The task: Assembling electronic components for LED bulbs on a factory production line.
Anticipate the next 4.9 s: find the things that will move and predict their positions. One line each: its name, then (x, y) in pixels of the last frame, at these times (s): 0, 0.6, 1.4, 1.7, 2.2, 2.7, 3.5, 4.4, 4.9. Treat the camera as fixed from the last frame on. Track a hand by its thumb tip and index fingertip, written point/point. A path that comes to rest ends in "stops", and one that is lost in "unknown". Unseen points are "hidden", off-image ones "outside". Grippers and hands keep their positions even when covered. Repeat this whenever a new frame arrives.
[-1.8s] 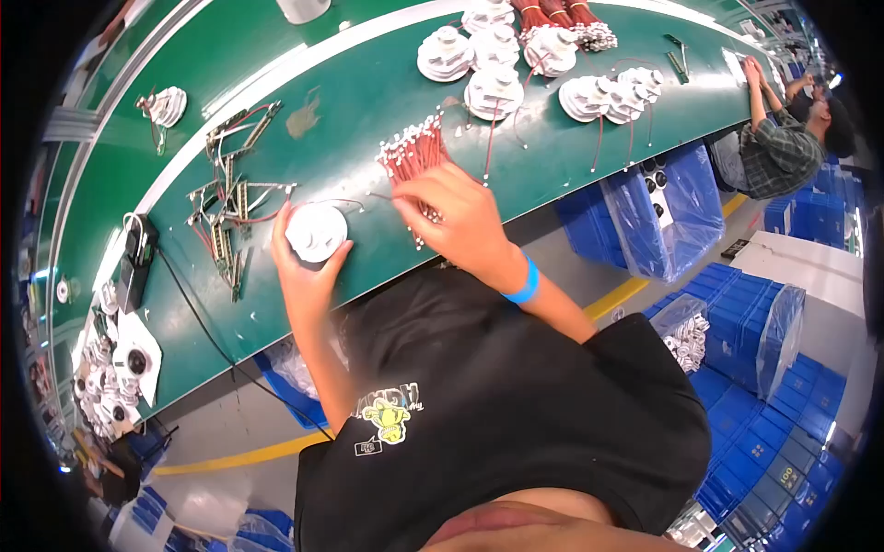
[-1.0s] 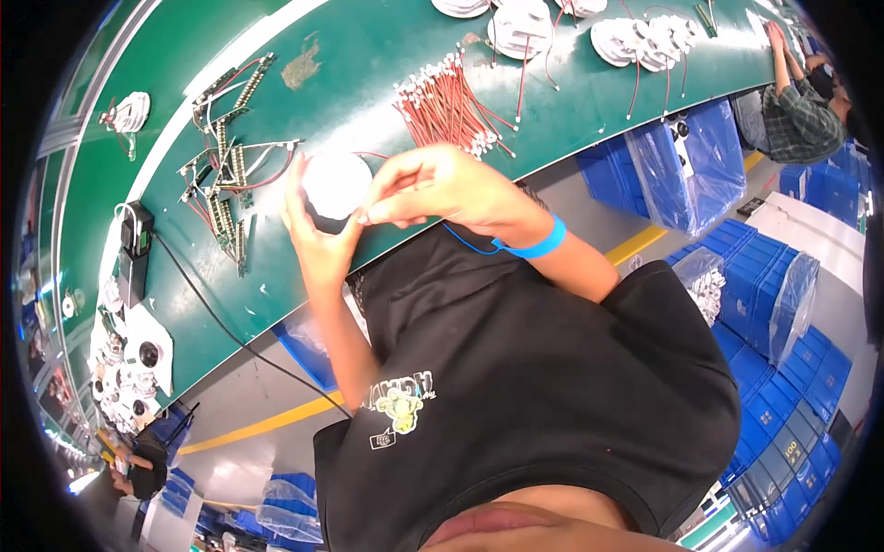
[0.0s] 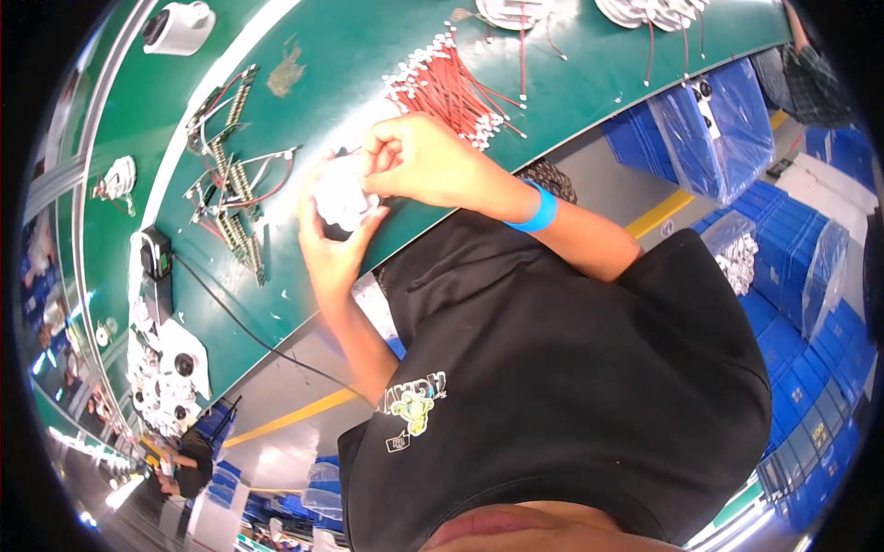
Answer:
wired pair of green circuit boards: (238, 237) (238, 237) (217, 182) (210, 171) (310, 257) (356, 243) (373, 250) (364, 255) (343, 261)
left hand: (384, 209)/(327, 163) (218, 235)/(210, 219) (178, 218)/(184, 215) (138, 224)/(153, 205) (218, 285)/(245, 236) (302, 235)/(322, 188) (292, 249)/(328, 193) (280, 254)/(312, 198) (269, 251)/(294, 204)
right hand: (369, 186)/(372, 175) (383, 131)/(375, 94) (407, 97)/(396, 78) (402, 114)/(375, 88) (366, 167)/(342, 152) (361, 225)/(351, 215) (367, 220)/(357, 206) (372, 192)/(360, 160) (441, 157)/(437, 144)

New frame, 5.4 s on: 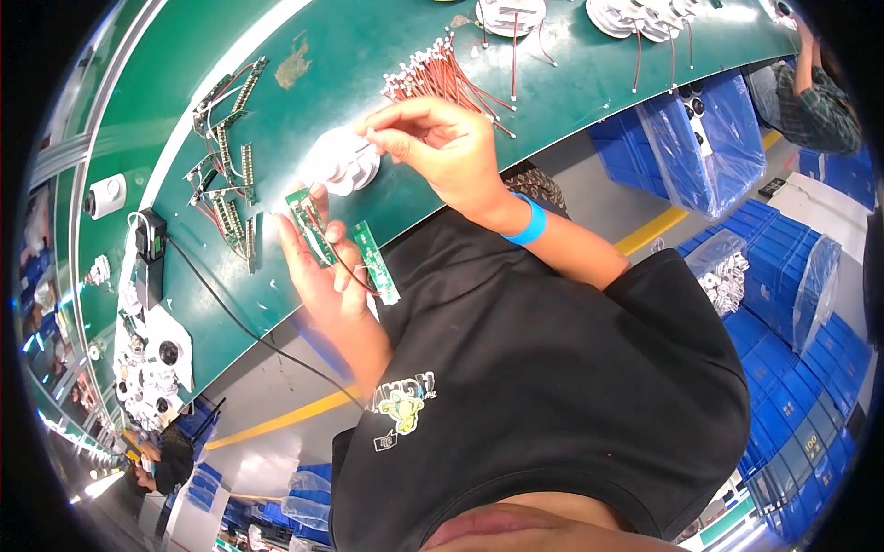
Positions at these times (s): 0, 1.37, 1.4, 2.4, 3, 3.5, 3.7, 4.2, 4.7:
white round plastic module: (345, 161) (345, 161) (345, 161) (345, 161) (345, 161) (309, 120) (317, 61) (197, 24) (160, 65)
red wire with white connectors: (380, 145) (357, 173) (358, 173) (349, 179) (352, 182) hidden hidden hidden hidden
wired pair of green circuit boards: (340, 246) (356, 236) (357, 236) (357, 247) (354, 223) (295, 143) (300, 84) (218, 12) (164, 35)
left hand: (270, 228)/(292, 185) (335, 250)/(322, 191) (337, 249)/(321, 193) (300, 255)/(312, 188) (339, 229)/(318, 191) (340, 135)/(254, 90) (328, 70)/(269, 24) (213, 24)/(184, 32) unknown
right hand: (381, 138)/(374, 119) (358, 208)/(358, 199) (357, 209)/(358, 200) (348, 213)/(348, 197) (350, 207)/(348, 198) (464, 115)/(456, 91) (533, 78)/(535, 58) (513, 87)/(516, 67) (510, 90)/(511, 94)

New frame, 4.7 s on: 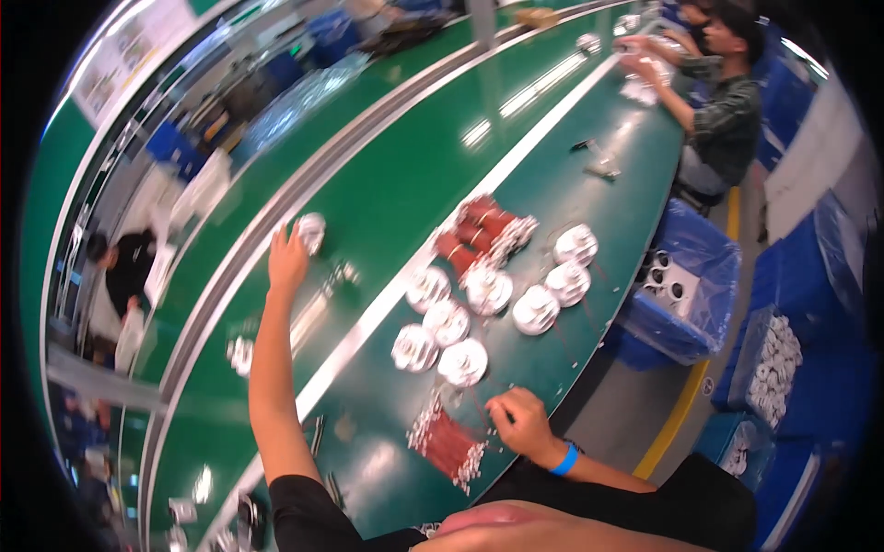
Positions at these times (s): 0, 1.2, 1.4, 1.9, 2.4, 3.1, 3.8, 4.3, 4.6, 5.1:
white round plastic module: (309, 232) (355, 484) (381, 504) (380, 501) (391, 501) (408, 498) stops
red wire with white connectors: hidden (479, 396) (481, 399) (464, 386) (445, 446) (447, 478) (432, 493) (429, 494) (426, 497) (427, 484)
left hand: (298, 243)/(291, 227) (381, 474)/(331, 460) (414, 490)/(349, 483) (423, 484)/(349, 476) (437, 499)/(357, 483) (438, 497)/(388, 474) (435, 496)/(395, 475) (433, 498)/(395, 475) (434, 500)/(395, 476) (440, 487)/(388, 467)
right hand: (491, 406)/(494, 407) (484, 395)/(478, 391) (478, 402)/(468, 396) (455, 393)/(456, 391) (440, 445)/(432, 442) (437, 472)/(436, 476) (436, 494)/(436, 500) (431, 494)/(434, 499) (426, 497)/(432, 501) (433, 484)/(444, 482)

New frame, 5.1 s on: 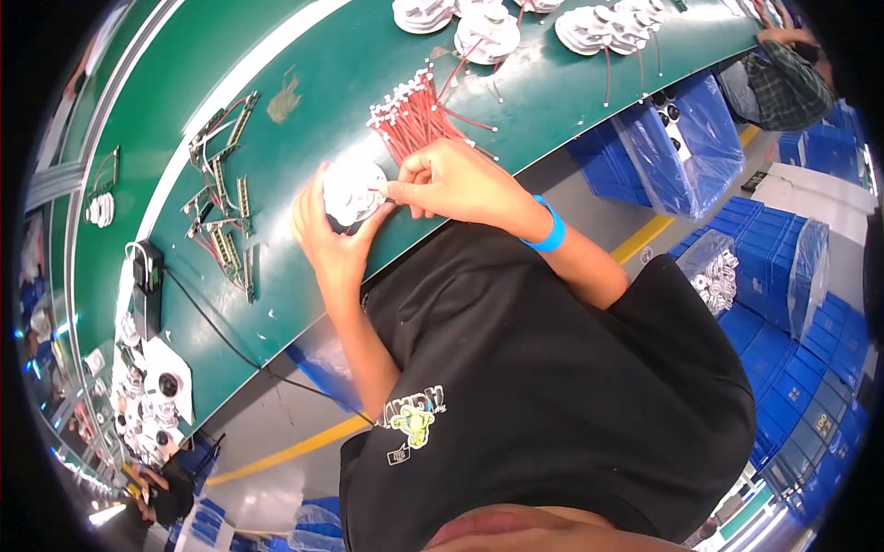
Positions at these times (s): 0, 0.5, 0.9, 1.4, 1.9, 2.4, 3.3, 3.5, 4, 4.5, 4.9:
white round plastic module: (354, 192) (362, 171) stops
red wire with white connectors: (381, 192) (406, 159) (430, 129) stops
wired pair of green circuit boards: (232, 259) (232, 259) (232, 259) (232, 265) (142, 278) (156, 260) (313, 226) (312, 229) (323, 209) (295, 224) (279, 233)
left hand: (392, 207)/(331, 164) (358, 225)/(315, 204) (271, 261)/(246, 257) (240, 280)/(226, 282) (140, 307)/(127, 315) (155, 315)/(147, 298) (297, 270)/(280, 237) (276, 234)/(250, 216) (340, 207)/(298, 181) (306, 207)/(277, 187) (268, 207)/(246, 188)
right hand: (392, 190)/(405, 194) (397, 184)/(386, 173) (385, 250)/(360, 239) (376, 240)/(356, 230) (367, 232)/(359, 222) (379, 215)/(366, 205) (391, 190)/(377, 189) (391, 181)/(377, 183) (390, 185)/(374, 179) (383, 184)/(369, 180) (379, 188)/(361, 186)

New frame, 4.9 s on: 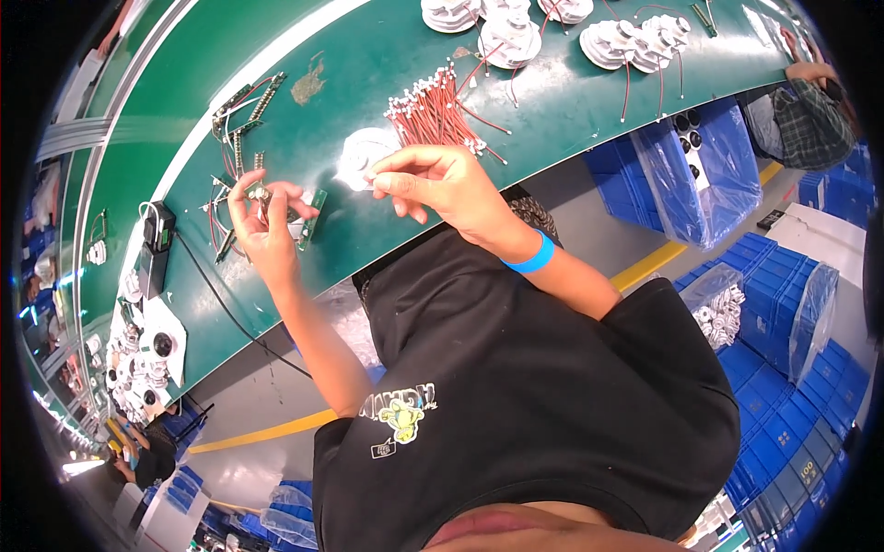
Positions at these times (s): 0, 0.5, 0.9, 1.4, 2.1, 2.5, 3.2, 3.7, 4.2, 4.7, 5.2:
red wire with white connectors: (438, 126) (438, 126) (438, 126) (438, 126) (438, 126) (438, 126) (432, 136) (428, 143) (419, 150) (381, 189) (375, 194)
wired pair of green circuit boards: (286, 213) (305, 232) (364, 211) (371, 231) (360, 223) (357, 218) (367, 238) (344, 254) (358, 253) (381, 249) (382, 252)
left hand: (279, 186)/(260, 166) (256, 209)/(284, 172) (330, 203)/(335, 178) (335, 210)/(339, 180) (338, 207)/(344, 179) (342, 215)/(340, 185) (312, 225)/(316, 190) (302, 224)/(320, 187) (309, 221)/(330, 182) (332, 220)/(351, 185) (342, 227)/(350, 191)
right hand: (384, 179)/(368, 175) (383, 180)/(367, 189) (372, 199)/(364, 190) (365, 208)/(357, 197) (373, 205)/(370, 195) (373, 208)/(368, 199) (395, 171)/(383, 140) (454, 136)/(455, 125) (430, 138)/(425, 124) (385, 219)/(378, 207) (384, 217)/(381, 207)

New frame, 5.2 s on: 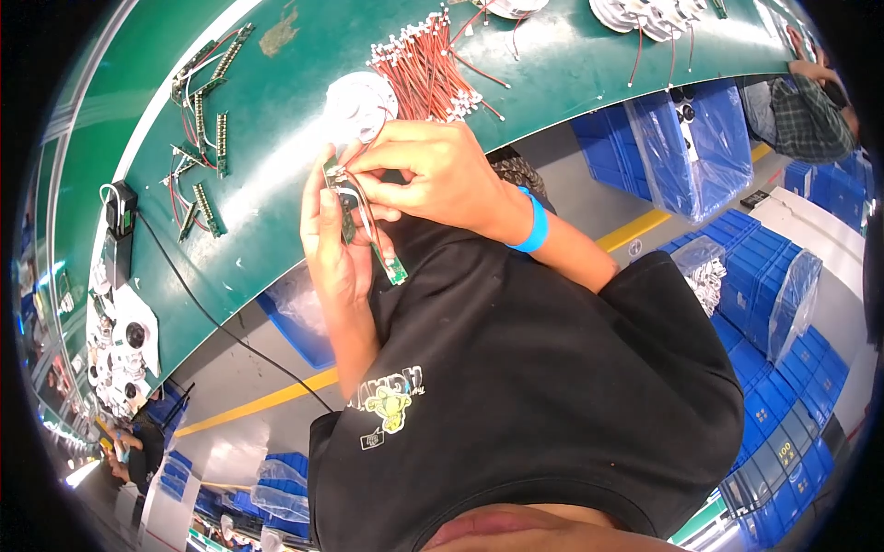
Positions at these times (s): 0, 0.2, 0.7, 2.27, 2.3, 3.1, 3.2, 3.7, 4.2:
white round plastic module: (359, 106) (359, 106) (359, 106) (359, 106) (359, 106) (276, 105) (184, 56) (131, 52) (103, 90)
wired pair of green circuit boards: (360, 218) (363, 217) (366, 223) (360, 227) (360, 224) (237, 113) (178, 95) (147, 74) (102, 119)
left hand: (315, 191)/(323, 149) (317, 190)/(328, 151) (323, 194)/(326, 155) (315, 194)/(318, 159) (311, 195)/(318, 159) (264, 101)/(213, 58) (179, 43)/(158, 32) (132, 54)/(111, 81) outside
right hand: (363, 177)/(359, 166) (365, 176)/(364, 166) (362, 182)/(359, 166) (350, 193)/(350, 179) (349, 192)/(349, 178) (447, 71)/(425, 43) (508, 66)/(501, 41) (519, 79)/(536, 54) (510, 79)/(527, 53)

